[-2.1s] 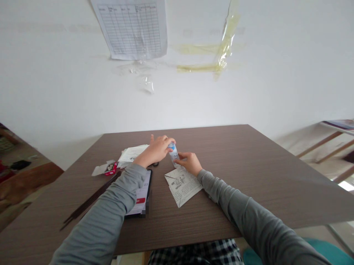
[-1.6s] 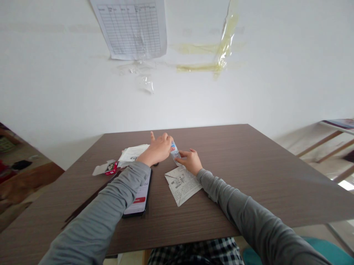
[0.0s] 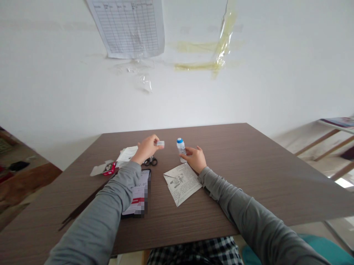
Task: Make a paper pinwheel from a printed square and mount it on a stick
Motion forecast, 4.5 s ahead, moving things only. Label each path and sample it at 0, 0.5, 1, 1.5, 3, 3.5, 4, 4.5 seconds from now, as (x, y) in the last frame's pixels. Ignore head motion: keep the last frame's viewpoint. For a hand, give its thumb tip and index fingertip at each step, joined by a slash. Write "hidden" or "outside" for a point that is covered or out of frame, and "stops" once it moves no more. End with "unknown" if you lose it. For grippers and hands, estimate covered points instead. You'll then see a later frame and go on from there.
small glue bottle with blue top: (181, 149) (182, 149) (183, 148) (182, 149) (193, 149) stops
clear plastic bottle cap: (166, 147) (162, 155) (155, 163) (156, 162) (162, 149) stops
right hand: (179, 155)/(180, 151) (180, 155)/(180, 152) (180, 154)/(180, 151) (180, 155)/(181, 151) (189, 154)/(191, 150) stops

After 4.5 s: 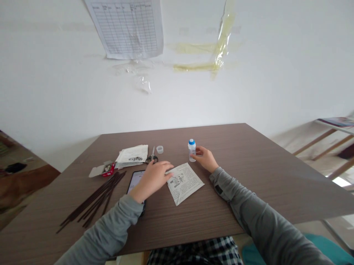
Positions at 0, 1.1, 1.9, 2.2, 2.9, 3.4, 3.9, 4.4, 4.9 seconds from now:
small glue bottle with blue top: (192, 150) (194, 149) (191, 156) (189, 159) (186, 162) stops
printed paper square with diagonal cuts: (183, 183) (182, 176) stops
left hand: (169, 172)/(174, 168) (178, 183)/(182, 178) (178, 182)/(178, 172) (181, 184)/(180, 172) (181, 187)/(180, 172) stops
right hand: (189, 155)/(191, 151) (198, 157)/(187, 148) (183, 156)/(187, 160) (182, 162)/(187, 164) (180, 173)/(184, 167) stops

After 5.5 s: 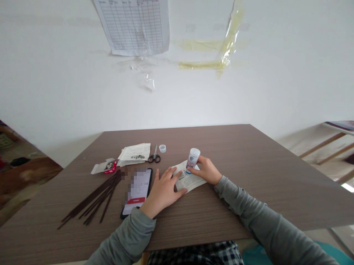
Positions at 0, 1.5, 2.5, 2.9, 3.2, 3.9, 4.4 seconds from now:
small glue bottle with blue top: (192, 160) (199, 149) (173, 142) stops
printed paper square with diagonal cuts: (186, 177) (187, 177) (180, 178) (179, 179) (180, 178) (183, 176) (185, 175)
left hand: (185, 189)/(183, 173) (183, 191)/(182, 175) (173, 190)/(175, 174) (173, 191)/(174, 174) (173, 190)/(174, 174) (180, 185)/(180, 175) (179, 186)/(182, 177)
right hand: (185, 169)/(189, 165) (197, 149)/(196, 147) (173, 144)/(167, 142) (170, 147)/(164, 143) (176, 151)/(169, 144) (194, 178)/(191, 181) (190, 186)/(192, 176)

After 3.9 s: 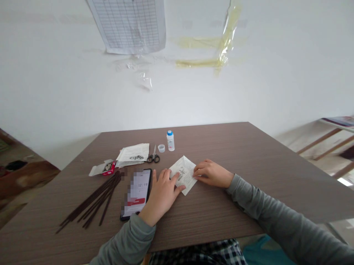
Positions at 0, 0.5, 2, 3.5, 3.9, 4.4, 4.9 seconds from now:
right hand: (194, 178)/(192, 181) (190, 186)/(192, 176) (189, 177)/(190, 180) stops

